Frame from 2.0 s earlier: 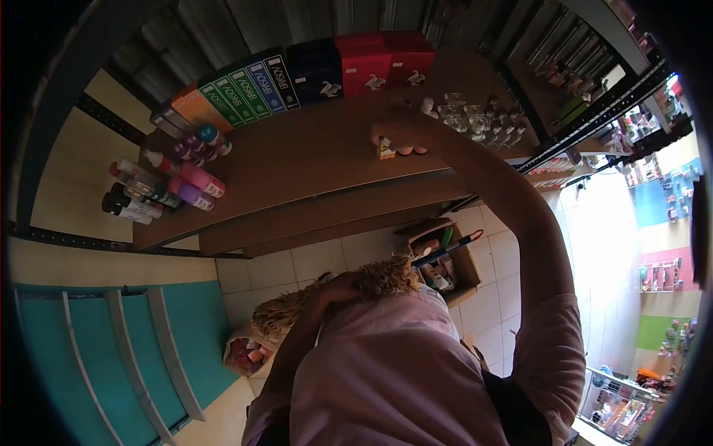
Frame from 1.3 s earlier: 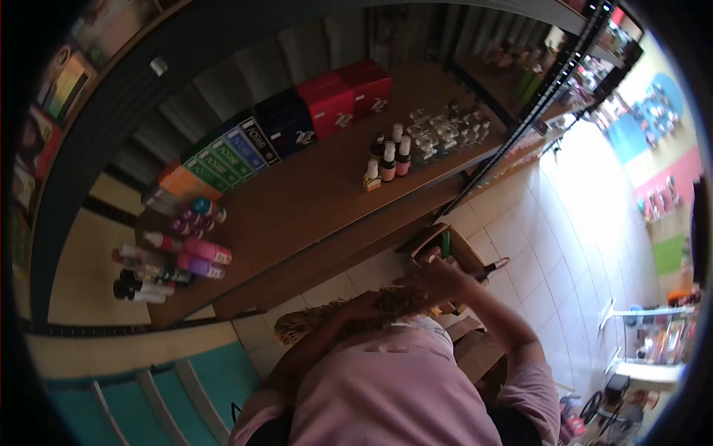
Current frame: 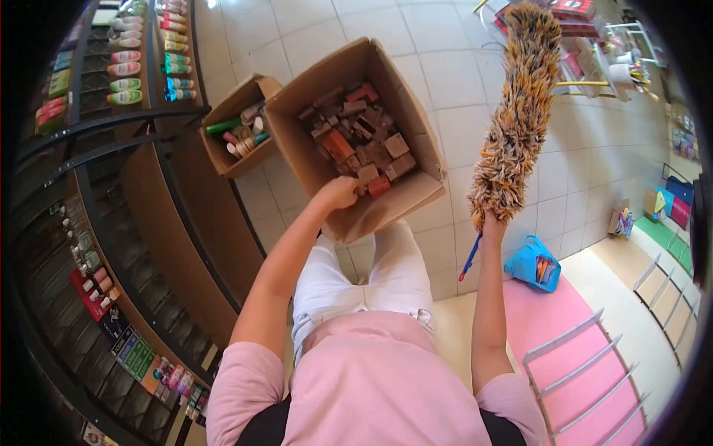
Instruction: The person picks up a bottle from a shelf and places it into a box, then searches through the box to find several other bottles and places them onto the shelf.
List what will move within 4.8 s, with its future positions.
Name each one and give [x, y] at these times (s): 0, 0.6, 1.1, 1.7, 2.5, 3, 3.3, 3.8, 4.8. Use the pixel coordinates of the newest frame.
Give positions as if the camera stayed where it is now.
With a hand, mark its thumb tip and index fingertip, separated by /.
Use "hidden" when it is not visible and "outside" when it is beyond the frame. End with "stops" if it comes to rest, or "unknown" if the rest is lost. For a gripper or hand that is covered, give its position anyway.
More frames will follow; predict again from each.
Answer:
feather duster with blue handle: [517, 128] [495, 155] [504, 141] [257, 153] [152, 288] [72, 117] [54, 155] [50, 156] [62, 138]
small yellow spray bottle: hidden hidden hidden [178, 276] [127, 313] [115, 323] [113, 305] [112, 301] [107, 295]
left hand: [352, 193]/[359, 189] [351, 189]/[352, 178] [358, 177]/[351, 174] [161, 270]/[177, 256] [144, 353]/[141, 336] [115, 325]/[115, 321] [115, 308]/[115, 306] [118, 307]/[114, 304] [112, 302]/[110, 297]
right hand: [484, 201]/[490, 200] [474, 221]/[480, 219] [479, 222]/[485, 220] [336, 266]/[338, 256] [207, 309]/[200, 304] [162, 178]/[165, 173] [125, 208]/[129, 198] [115, 201]/[120, 198] [132, 191]/[136, 187]

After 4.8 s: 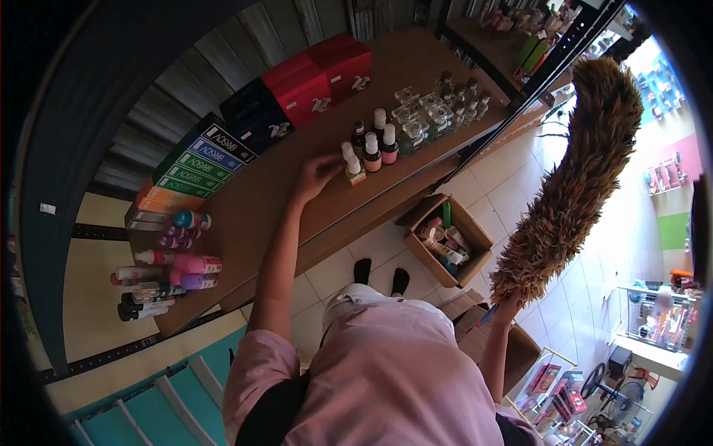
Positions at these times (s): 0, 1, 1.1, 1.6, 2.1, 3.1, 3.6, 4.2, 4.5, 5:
feather duster with blue handle: [576, 192] [568, 195] [567, 195] [565, 197] [561, 198] [550, 188] [550, 189] [557, 199] [560, 219] [570, 275]
small yellow spray bottle: [348, 153] [351, 156] [351, 156] [352, 156] [351, 157] [354, 160] [356, 162] [365, 171] [369, 177] [366, 189]
left hand: [341, 167]/[342, 158] [368, 182]/[349, 152] [368, 181]/[349, 151] [368, 178]/[350, 149] [366, 178]/[350, 152] [363, 181]/[346, 157] [364, 182]/[346, 158] [365, 187]/[343, 159] [364, 185]/[344, 162] [360, 183]/[338, 157]
right hand: [515, 286]/[511, 279] [509, 290]/[507, 283] [508, 291]/[506, 284] [508, 292]/[506, 284] [505, 291]/[504, 283] [491, 290]/[497, 280] [507, 284]/[503, 277] [514, 291]/[509, 284] [516, 305]/[511, 299] [508, 347]/[506, 337]

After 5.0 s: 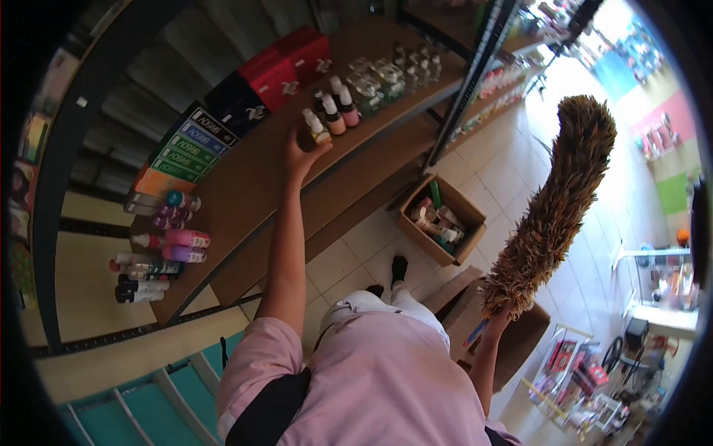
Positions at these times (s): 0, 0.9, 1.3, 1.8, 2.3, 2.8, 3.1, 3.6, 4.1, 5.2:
feather duster with blue handle: [559, 214] [531, 420] [535, 375] [529, 362] [525, 365] [524, 365] [526, 364] [529, 362] [537, 363] [583, 333]
small yellow spray bottle with pink label: hidden hidden hidden hidden hidden hidden hidden hidden [503, 349] [525, 345]
left hand: [325, 142]/[303, 122] [478, 364]/[481, 367] [452, 354]/[447, 351] [479, 347]/[486, 345] [475, 351]/[480, 348] [464, 352]/[462, 347] [470, 348]/[468, 341] [471, 340]/[469, 334] [499, 348]/[495, 346] [525, 328]/[538, 330]
right hand: [506, 301]/[503, 292] [481, 425]/[482, 425] [502, 390]/[504, 391] [500, 377]/[502, 376] [497, 378]/[499, 376] [496, 378]/[498, 376] [497, 378]/[499, 376] [497, 379]/[499, 377] [498, 383]/[500, 384] [529, 400]/[534, 388]

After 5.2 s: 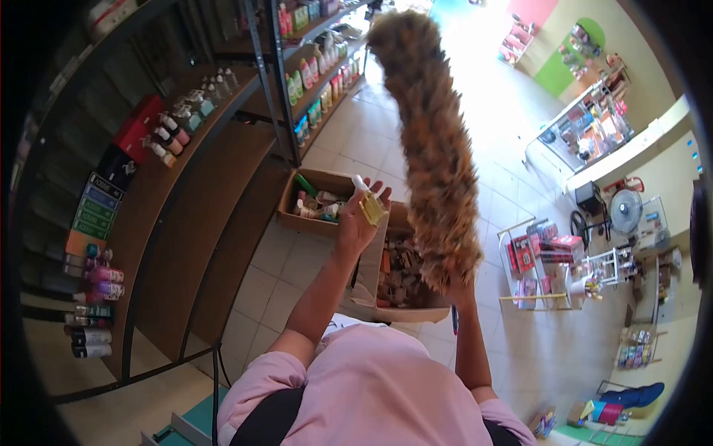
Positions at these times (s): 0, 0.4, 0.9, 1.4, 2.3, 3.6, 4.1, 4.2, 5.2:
feather duster with blue handle: [437, 162] [407, 166] [308, 187] [205, 214] [304, 64] [264, 67] [275, 71] stops
small yellow spray bottle with pink label: [369, 202] [341, 196] hidden hidden [139, 170] [152, 150] stops
left hand: [351, 186]/[367, 180] [329, 185]/[353, 172] [298, 198]/[311, 188] [197, 231]/[204, 217] [135, 171]/[135, 168] [151, 157]/[154, 153] [154, 157]/[157, 152] [153, 156]/[157, 152] [148, 155]/[152, 150]
right hand: [442, 262]/[444, 251] [416, 271]/[419, 257] [361, 278]/[360, 263] [279, 280]/[272, 267] [319, 135]/[314, 138] [266, 137]/[266, 139] [278, 144]/[279, 146] [284, 145]/[287, 145] [281, 142]/[279, 147]

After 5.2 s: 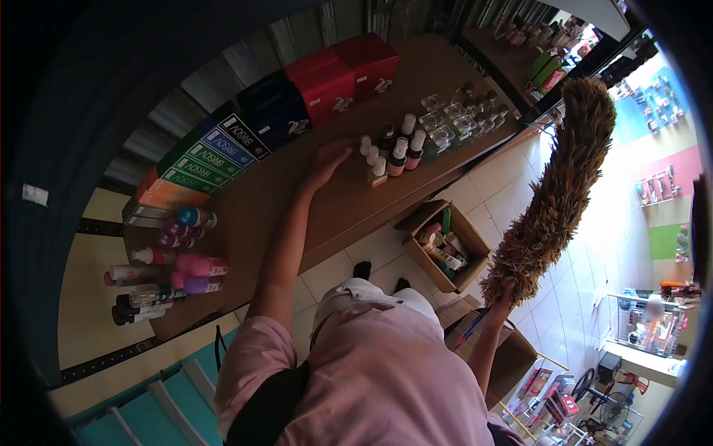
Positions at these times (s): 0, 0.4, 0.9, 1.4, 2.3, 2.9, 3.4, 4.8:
feather duster with blue handle: [557, 201] [552, 258] [536, 397] [508, 440] [512, 386] [513, 384] [516, 384] [510, 386]
small orange product box: hidden hidden hidden [466, 345] [466, 345] [470, 350] [464, 375] [466, 371]
left hand: [352, 151]/[357, 141] [332, 142]/[341, 134] [469, 340]/[471, 344] [492, 396]/[491, 396] [465, 361]/[466, 343] [468, 363]/[464, 348] [457, 384]/[462, 376] [447, 368]/[453, 365]
right hand: [514, 283]/[506, 278] [495, 324]/[494, 317] [479, 427]/[481, 420] outside/[471, 445] [485, 405]/[486, 406] stops

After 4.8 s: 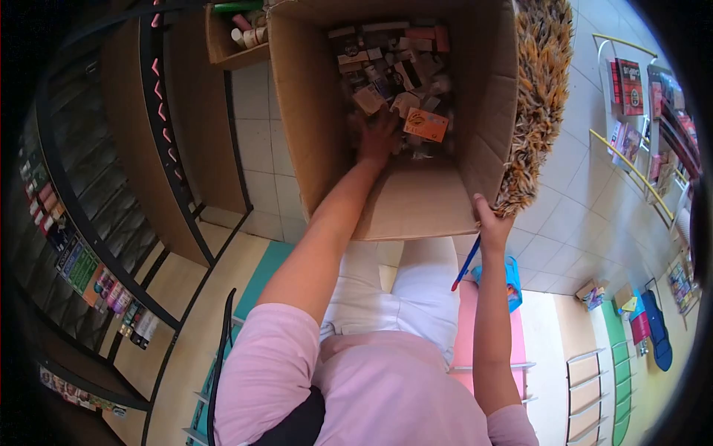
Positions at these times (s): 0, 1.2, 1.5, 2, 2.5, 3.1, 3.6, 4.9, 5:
feather duster with blue handle: [539, 109] [541, 100] [541, 99] [541, 99] [542, 98] [533, 103] [530, 111] stops
left hand: [389, 141]/[397, 127] [361, 66]/[357, 51] [356, 50]/[354, 36] [385, 90]/[377, 73] [423, 82]/[437, 67] [375, 81]/[377, 61] [423, 121]/[434, 115] [426, 90]/[429, 81] [420, 83]/[420, 69]

